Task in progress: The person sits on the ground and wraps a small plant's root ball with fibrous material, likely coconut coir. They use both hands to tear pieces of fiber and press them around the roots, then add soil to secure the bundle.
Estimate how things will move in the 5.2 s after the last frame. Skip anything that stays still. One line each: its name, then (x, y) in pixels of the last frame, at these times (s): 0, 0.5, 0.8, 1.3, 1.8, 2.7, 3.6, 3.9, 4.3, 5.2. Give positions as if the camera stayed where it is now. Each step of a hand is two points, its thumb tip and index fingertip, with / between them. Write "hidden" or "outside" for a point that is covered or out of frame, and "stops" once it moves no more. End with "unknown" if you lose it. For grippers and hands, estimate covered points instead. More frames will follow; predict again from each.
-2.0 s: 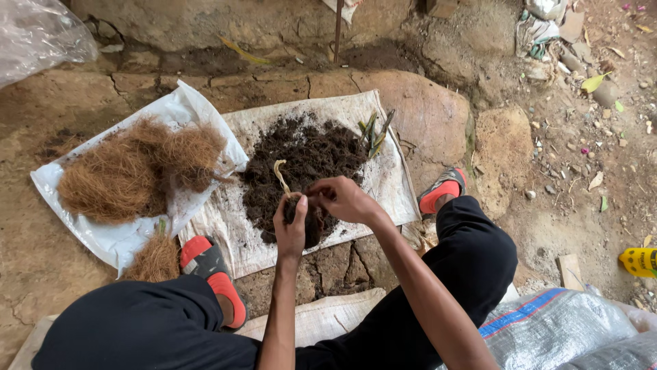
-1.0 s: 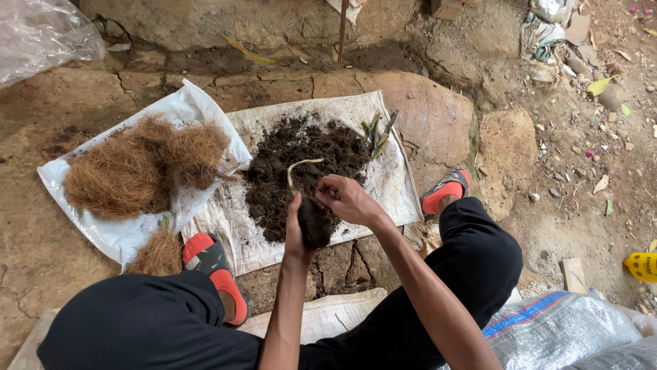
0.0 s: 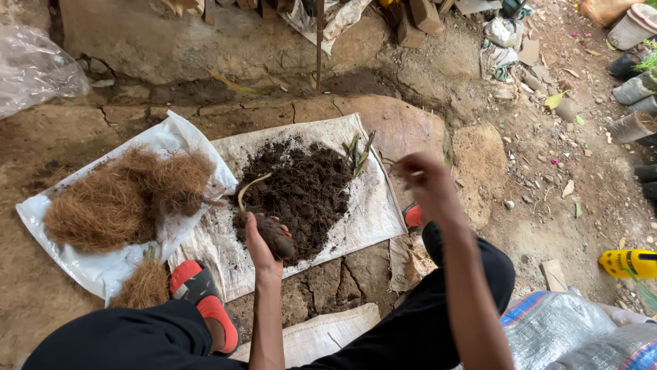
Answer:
plant with dark soil root ball and pale dry leaf: (272, 235) (296, 241) (302, 235) (306, 234) (328, 219) (306, 217) (331, 229) (335, 230) (329, 242) (291, 257)
left hand: (241, 201)/(261, 202) (277, 203)/(291, 206) (282, 201)/(302, 205) (297, 202)/(309, 208) (277, 217)/(274, 205) (286, 206)/(299, 197) (317, 215)/(329, 206) (332, 216)/(333, 210) (329, 225)/(329, 216) (302, 248)/(301, 240)
right hand: (406, 166)/(395, 159) (541, 84)/(540, 57) (410, 165)/(397, 150) (305, 199)/(312, 201) (344, 184)/(317, 197) (323, 214)/(323, 206) (348, 225)/(345, 218) (353, 226)/(349, 216) (343, 234)/(337, 218) (318, 246)/(312, 244)

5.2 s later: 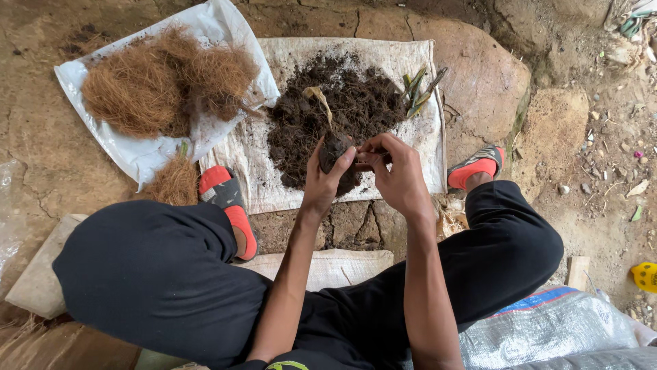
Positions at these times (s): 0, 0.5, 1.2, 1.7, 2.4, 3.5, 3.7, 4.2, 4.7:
plant with dark soil root ball and pale dry leaf: (337, 159) (328, 147) (356, 151) (345, 137) (356, 150) (388, 167) (381, 175) (380, 165) (370, 156)
left hand: (355, 150)/(353, 143) (337, 128)/(344, 121) (365, 133)/(375, 127) (346, 108)/(353, 107) (377, 136)/(374, 133) (381, 156)/(394, 137) (432, 206)/(382, 147) (319, 152)/(324, 139) (357, 187)/(352, 170)
right hand: (371, 157)/(364, 152) (357, 135)/(359, 128) (361, 160)/(368, 115) (358, 140)/(369, 104) (364, 156)/(378, 123) (403, 146)/(396, 130) (390, 146)/(360, 148) (407, 132)/(376, 129) (395, 130)/(374, 122)

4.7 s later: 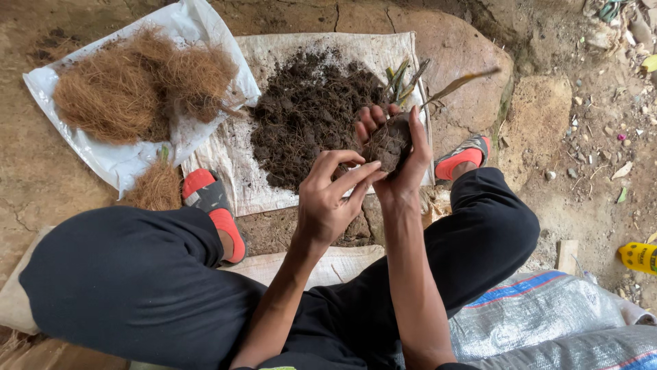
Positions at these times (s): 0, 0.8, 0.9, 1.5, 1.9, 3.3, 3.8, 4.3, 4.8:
plant with dark soil root ball and pale dry leaf: (390, 145) (385, 149) (390, 149) (386, 148) (386, 147) (374, 147) (358, 157) (369, 153) (375, 147)
left hand: (379, 179)/(374, 161) (352, 172)/(349, 167) (331, 168)/(327, 165) (368, 170)/(365, 161) (373, 173)/(372, 173) (368, 154)/(353, 173) (351, 148)/(332, 176) (349, 150)/(339, 167) (370, 162)/(357, 145)
right hand: (417, 114)/(392, 108) (413, 117)/(401, 113) (420, 116)/(407, 114) (408, 116)/(394, 112) (404, 111)/(391, 112) (367, 118)/(364, 123) (337, 147)/(340, 131) (354, 140)/(356, 126) (367, 124)/(367, 116)

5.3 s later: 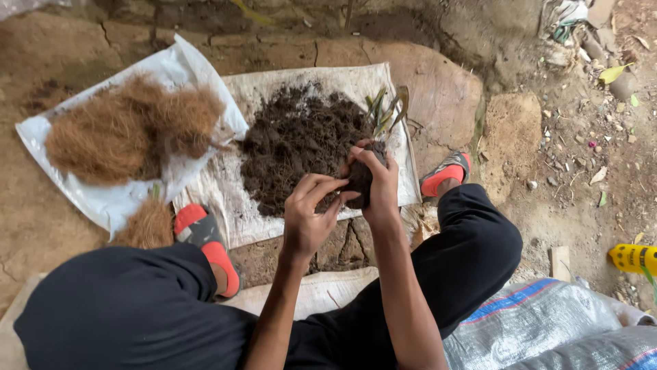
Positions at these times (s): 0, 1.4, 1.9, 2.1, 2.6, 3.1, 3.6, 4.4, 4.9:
plant with dark soil root ball and pale dry leaf: (363, 174) (347, 170) (287, 189) (284, 189) (314, 193) (311, 197) (298, 191) (307, 182) (304, 185)
left hand: (350, 191)/(346, 180) (315, 176)/(309, 170) (263, 140)/(295, 150) (263, 142)/(293, 155) (289, 157)/(319, 152) (259, 163)/(279, 146) (237, 155)/(260, 137) (275, 148)/(320, 169) (271, 153)/(312, 162)
right hand: (359, 151)/(361, 146) (342, 141)/(340, 146) (287, 187)/(294, 176) (300, 177)/(306, 165) (307, 152)/(300, 160) (298, 163)/(299, 182) (294, 164)/(291, 177) (299, 151)/(302, 162) (295, 159)/(298, 168)

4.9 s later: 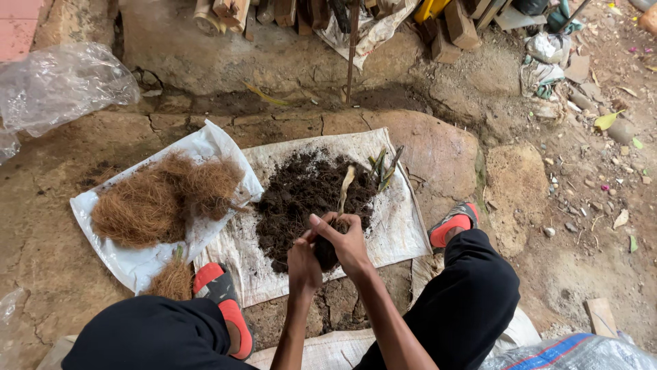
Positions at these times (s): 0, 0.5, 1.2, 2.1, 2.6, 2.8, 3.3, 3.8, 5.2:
plant with dark soil root ball and pale dry leaf: (328, 245) (328, 247) (326, 252) (320, 257) (325, 262) (324, 255) (318, 243) (326, 246) (328, 241)
left hand: (300, 217)/(335, 222) (299, 221)/(303, 198) (267, 229)/(312, 205) (256, 235)/(292, 193) (259, 243)/(294, 208) (266, 235)/(300, 209) (290, 208)/(324, 211) (298, 212)/(335, 215) (271, 234)/(321, 208)
right hand: (318, 221)/(321, 229) (315, 222)/(319, 235) (321, 227)/(319, 237) (322, 234)/(320, 227) (315, 230)/(324, 248) (315, 223)/(321, 239) (307, 233)/(318, 209) (308, 248)/(304, 215) (307, 242)/(313, 229)

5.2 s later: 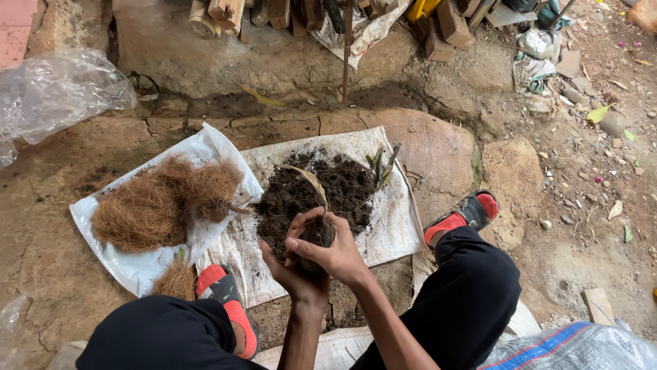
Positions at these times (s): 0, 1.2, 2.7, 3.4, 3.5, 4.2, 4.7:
plant with dark soil root ball and pale dry leaf: (314, 245) (326, 244) (316, 232) (318, 227) (329, 228) (341, 221) (342, 224)
left hand: (257, 239)/(307, 212) (276, 221)/(303, 203) (285, 197)/(294, 184) (265, 207)/(279, 177) (284, 207)/(292, 177) (304, 204)/(318, 187) (294, 205)/(312, 189)
right hand: (293, 247)/(299, 233) (315, 214)/(317, 229) (308, 202)/(306, 205) (312, 191)/(302, 198) (326, 189)/(313, 191) (343, 192)/(338, 212) (343, 183)/(339, 203)

